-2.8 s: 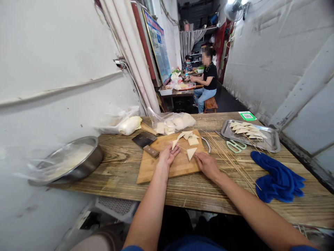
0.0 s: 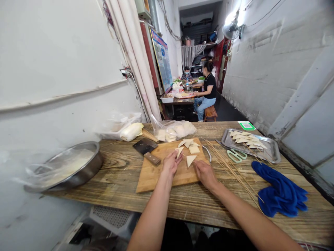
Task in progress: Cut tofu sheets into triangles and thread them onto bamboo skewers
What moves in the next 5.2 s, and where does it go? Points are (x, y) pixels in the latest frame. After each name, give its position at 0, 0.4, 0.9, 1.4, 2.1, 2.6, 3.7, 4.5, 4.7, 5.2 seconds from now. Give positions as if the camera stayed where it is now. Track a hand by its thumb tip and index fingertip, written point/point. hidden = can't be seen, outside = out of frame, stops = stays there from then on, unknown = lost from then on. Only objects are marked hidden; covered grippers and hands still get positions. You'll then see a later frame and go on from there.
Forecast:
bamboo skewer with tofu triangles: (190, 160) (190, 160) (190, 160) (190, 160) (212, 145) (212, 146) (206, 150) (192, 161) stops
tofu triangle: (179, 151) (181, 151) (180, 151) (181, 152) (208, 140) (208, 141) (201, 145) (186, 157) stops
tofu triangle: hidden hidden hidden hidden (194, 149) (197, 148) (188, 156) (175, 151) stops
left hand: (178, 151)/(178, 150) (180, 152)/(180, 151) (178, 149)/(179, 149) (179, 151)/(180, 151) (192, 153)/(190, 152) (198, 153)/(196, 154) (188, 159)/(187, 153) (173, 152)/(174, 150) stops
right hand: (196, 165)/(192, 163) (196, 165)/(191, 163) (196, 165)/(191, 163) (196, 165)/(192, 163) (216, 152)/(212, 149) (217, 152)/(213, 150) (212, 156)/(207, 154) (198, 165)/(194, 164) stops

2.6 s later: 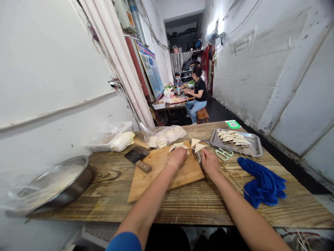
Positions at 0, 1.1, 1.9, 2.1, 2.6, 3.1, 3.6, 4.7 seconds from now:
bamboo skewer with tofu triangles: (199, 147) (194, 152) (181, 163) (182, 163) (182, 163) (182, 164) (182, 163) (182, 160)
tofu triangle: (195, 142) (188, 147) (175, 160) (175, 161) (175, 161) (176, 161) (176, 160) (176, 155)
tofu triangle: (186, 151) (177, 159) (166, 156) (166, 156) (166, 156) (167, 156) (169, 156) (170, 152)
left hand: (187, 156)/(186, 156) (178, 162)/(177, 157) (163, 157)/(164, 155) (163, 157)/(164, 155) (164, 157)/(164, 155) (165, 156)/(166, 155) (167, 156)/(169, 155) (178, 157)/(178, 157)
right hand: (203, 152)/(200, 151) (199, 156)/(195, 156) (187, 167)/(184, 166) (187, 167)/(184, 166) (187, 167)/(184, 167) (187, 168)/(184, 167) (187, 168)/(184, 168) (187, 165)/(183, 163)

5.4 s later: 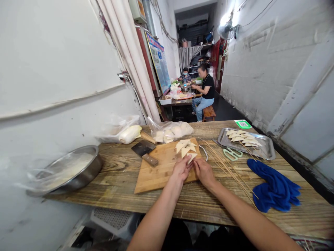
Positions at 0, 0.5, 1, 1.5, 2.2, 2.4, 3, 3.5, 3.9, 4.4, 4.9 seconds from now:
bamboo skewer with tofu triangles: (191, 158) (190, 158) (190, 159) (189, 160) (190, 159) (194, 154) (242, 136) stops
tofu triangle: (185, 151) (185, 152) (186, 154) (183, 156) (186, 156) (190, 151) (239, 135) hidden hidden hidden hidden
tofu triangle: (180, 147) (179, 147) (178, 148) (178, 151) (181, 152) (186, 146) (234, 133) hidden hidden hidden hidden
bamboo skewer: hidden hidden hidden hidden hidden hidden hidden hidden (235, 175) (236, 154) (201, 173)
tofu triangle: hidden hidden hidden hidden hidden hidden (179, 144) (179, 144) (180, 143) (177, 142) (176, 155)
left hand: (191, 155)/(190, 155) (183, 150)/(184, 150) (183, 151)/(184, 151) (177, 149)/(177, 148) (172, 154)/(172, 152) (173, 156)/(173, 152) (175, 157)/(175, 154) (176, 158)/(176, 154) (179, 154)/(180, 146) (179, 144)/(179, 142) (179, 153)/(176, 151)
right hand: (195, 162)/(191, 160) (195, 162)/(192, 163) (195, 163)/(192, 163) (194, 164)/(190, 164) (196, 165)/(192, 165) (202, 160)/(197, 158) (251, 141)/(250, 143) (230, 163)/(232, 166) (233, 164)/(233, 165) (230, 145)/(227, 146) (192, 158)/(191, 159)

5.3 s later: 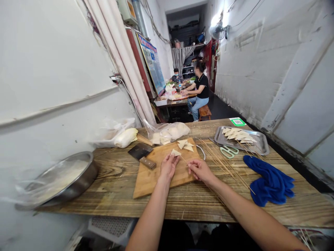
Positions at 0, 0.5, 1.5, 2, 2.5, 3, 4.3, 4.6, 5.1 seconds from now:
bamboo skewer: (196, 172) (194, 173) (195, 178) (195, 179) (195, 177) (195, 177) (196, 181) stops
left hand: (174, 155)/(173, 153) (168, 152)/(172, 150) (173, 155)/(175, 152) (172, 154)/(176, 153) (173, 154)/(176, 153) (174, 154)/(176, 154) (176, 155)/(177, 154) stops

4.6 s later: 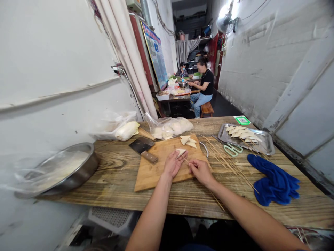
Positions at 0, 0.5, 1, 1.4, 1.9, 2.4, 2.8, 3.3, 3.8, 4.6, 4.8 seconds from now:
bamboo skewer: (200, 178) (200, 179) (200, 180) (198, 179) (197, 177) (195, 175) (196, 174) (194, 170) (201, 163) (200, 161) (199, 161)
tofu triangle: (181, 152) (181, 152) (182, 153) (182, 153) (184, 153) (179, 152) (179, 153) (185, 155) (196, 147) stops
tofu triangle: hidden hidden hidden hidden hidden hidden hidden (184, 141) (185, 140) (179, 149) (173, 149)
left hand: (179, 151)/(181, 151) (180, 151)/(181, 151) (181, 151)/(182, 151) (181, 151)/(183, 151) (182, 152)/(185, 151) (178, 150)/(179, 147) (176, 150)/(178, 150) (183, 151)/(185, 152) (186, 147)/(186, 141) (176, 152)/(177, 146) (173, 152)/(174, 147)
right hand: (189, 164)/(188, 168) (188, 163)/(188, 168) (187, 162)/(187, 168) (187, 161)/(186, 166) (187, 160)/(187, 165) (185, 162)/(185, 164) (189, 165)/(187, 172) (189, 162)/(186, 166) (198, 153)/(195, 157) stops

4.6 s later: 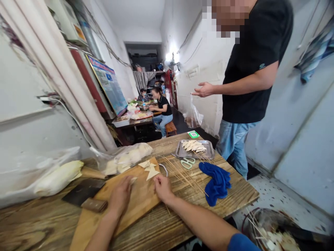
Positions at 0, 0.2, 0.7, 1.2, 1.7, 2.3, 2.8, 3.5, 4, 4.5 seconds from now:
bamboo skewer: (158, 185) (157, 185) (157, 186) (157, 188) (149, 193) (148, 195) stops
tofu triangle: (152, 173) (151, 174) (151, 175) (148, 176) (141, 188) (140, 192) stops
tofu triangle: (134, 180) (127, 183) (130, 183) (130, 182) (124, 182) stops
left hand: (130, 184)/(133, 177) (128, 186)/(129, 180) (128, 187)/(131, 180) (131, 184)/(128, 181) (122, 183)/(123, 182) (121, 183)/(122, 181) (122, 183)/(123, 181) stops
right hand: (155, 180)/(152, 184) (154, 180)/(152, 184) (154, 180)/(153, 185) (152, 182)/(150, 186) (146, 192)/(144, 194) (145, 195)/(143, 198) (146, 194)/(144, 198) (146, 194)/(144, 200) (145, 193)/(145, 200) (145, 194)/(142, 199)

